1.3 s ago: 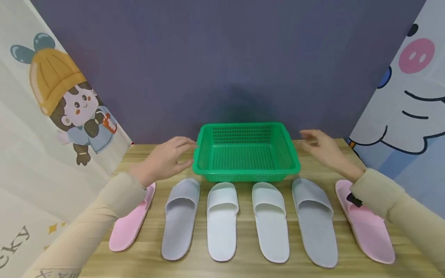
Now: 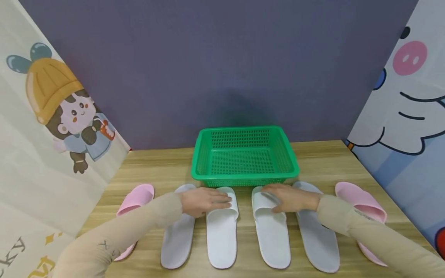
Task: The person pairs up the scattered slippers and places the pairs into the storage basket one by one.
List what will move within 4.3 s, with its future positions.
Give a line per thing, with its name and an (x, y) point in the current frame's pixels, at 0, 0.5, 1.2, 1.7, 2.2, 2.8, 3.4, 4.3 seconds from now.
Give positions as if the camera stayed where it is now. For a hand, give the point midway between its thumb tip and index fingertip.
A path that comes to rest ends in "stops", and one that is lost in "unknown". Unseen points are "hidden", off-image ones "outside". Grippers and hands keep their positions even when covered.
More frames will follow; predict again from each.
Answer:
white slipper: (222, 227) (222, 227) (222, 228) (225, 227) (216, 215) (210, 186) (213, 162) (223, 150)
white slipper: (271, 227) (271, 226) (271, 227) (274, 222) (290, 213) (317, 193) (309, 161) (289, 141)
left hand: (221, 208) (225, 215) (224, 217) (216, 216) (202, 209) (197, 186) (202, 165) (215, 151)
right hand: (269, 202) (267, 204) (268, 203) (282, 198) (303, 192) (337, 173) (336, 144) (314, 128)

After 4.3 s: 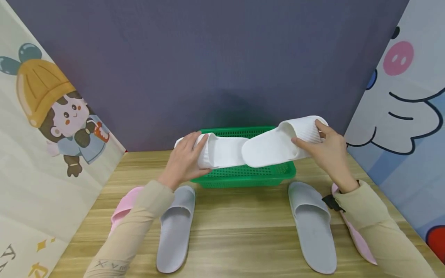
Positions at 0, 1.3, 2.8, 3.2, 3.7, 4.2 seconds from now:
white slipper: (218, 152) (222, 147) (230, 144) (229, 149) (218, 161) (225, 157)
white slipper: (285, 143) (259, 139) (255, 140) (253, 144) (244, 157) (249, 154)
left hand: (210, 154) (226, 148) (233, 145) (232, 151) (221, 162) (227, 159)
right hand: (310, 130) (279, 128) (272, 130) (268, 136) (266, 160) (267, 155)

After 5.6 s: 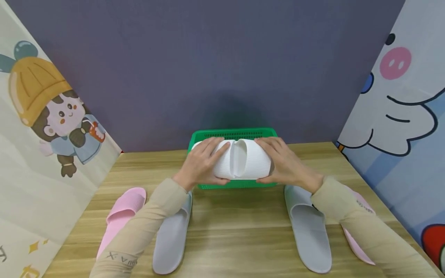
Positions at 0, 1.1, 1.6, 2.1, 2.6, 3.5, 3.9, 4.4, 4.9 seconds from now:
white slipper: (226, 162) (227, 161) (225, 153) (234, 154) (239, 151) (233, 150) (232, 148) (232, 151) (232, 157)
white slipper: (244, 160) (242, 159) (243, 153) (251, 155) (257, 152) (247, 149) (245, 148) (245, 149) (244, 155)
left hand: (231, 163) (232, 164) (222, 160) (189, 156) (190, 166) stops
right hand: (259, 163) (254, 162) (257, 156) (268, 159) (272, 155) (254, 149) (254, 148) stops

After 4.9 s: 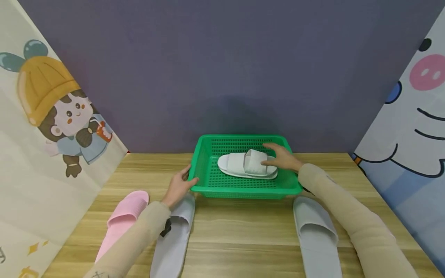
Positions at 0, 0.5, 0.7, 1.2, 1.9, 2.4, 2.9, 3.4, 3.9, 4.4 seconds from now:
gray slipper: (174, 235) (174, 235) (174, 235) (174, 235) (174, 235) (174, 235) (174, 236) (178, 236) (189, 227) (190, 218)
gray slipper: (317, 241) (317, 241) (317, 241) (317, 241) (317, 241) (317, 241) (319, 244) (318, 245) (319, 238) (321, 219)
left hand: (194, 172) (195, 171) (196, 170) (193, 163) (175, 197) (173, 214) (177, 224) (178, 221) (176, 220) (172, 218)
right hand: (264, 154) (267, 153) (269, 152) (287, 149) (318, 202) (322, 217) (319, 219) (318, 218) (329, 213) (346, 202)

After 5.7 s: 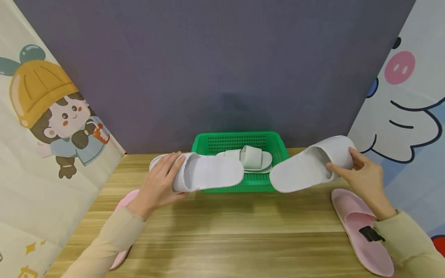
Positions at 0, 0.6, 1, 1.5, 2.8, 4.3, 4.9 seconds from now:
gray slipper: (198, 172) (204, 166) (208, 163) (212, 159) (217, 154) (215, 152) (221, 151)
gray slipper: (313, 166) (306, 153) (293, 150) (271, 148) (256, 146) (240, 145) (245, 149)
left hand: (186, 176) (195, 170) (200, 167) (207, 163) (219, 156) (218, 154) (223, 155)
right hand: (346, 157) (340, 147) (326, 145) (302, 141) (281, 141) (267, 144) (258, 152)

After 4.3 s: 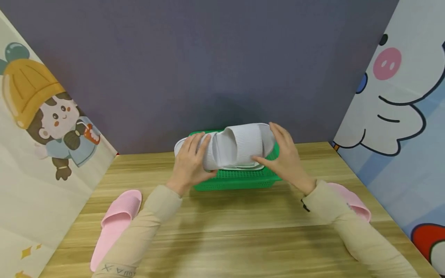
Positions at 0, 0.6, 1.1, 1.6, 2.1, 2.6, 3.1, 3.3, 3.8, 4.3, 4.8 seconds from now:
gray slipper: (212, 152) (216, 153) (219, 155) (220, 156) (222, 150) (230, 147) (235, 145) (235, 145) (230, 146) (230, 153) (230, 157)
gray slipper: (237, 145) (241, 150) (241, 152) (238, 153) (243, 149) (250, 148) (255, 146) (254, 145) (248, 146) (246, 152) (246, 155)
left hand: (215, 154) (220, 155) (224, 156) (225, 157) (219, 156) (187, 154) (186, 161) stops
right hand: (263, 144) (255, 151) (253, 154) (251, 155) (255, 152) (265, 150) (269, 150) (267, 148) (259, 147) (256, 152) (256, 155)

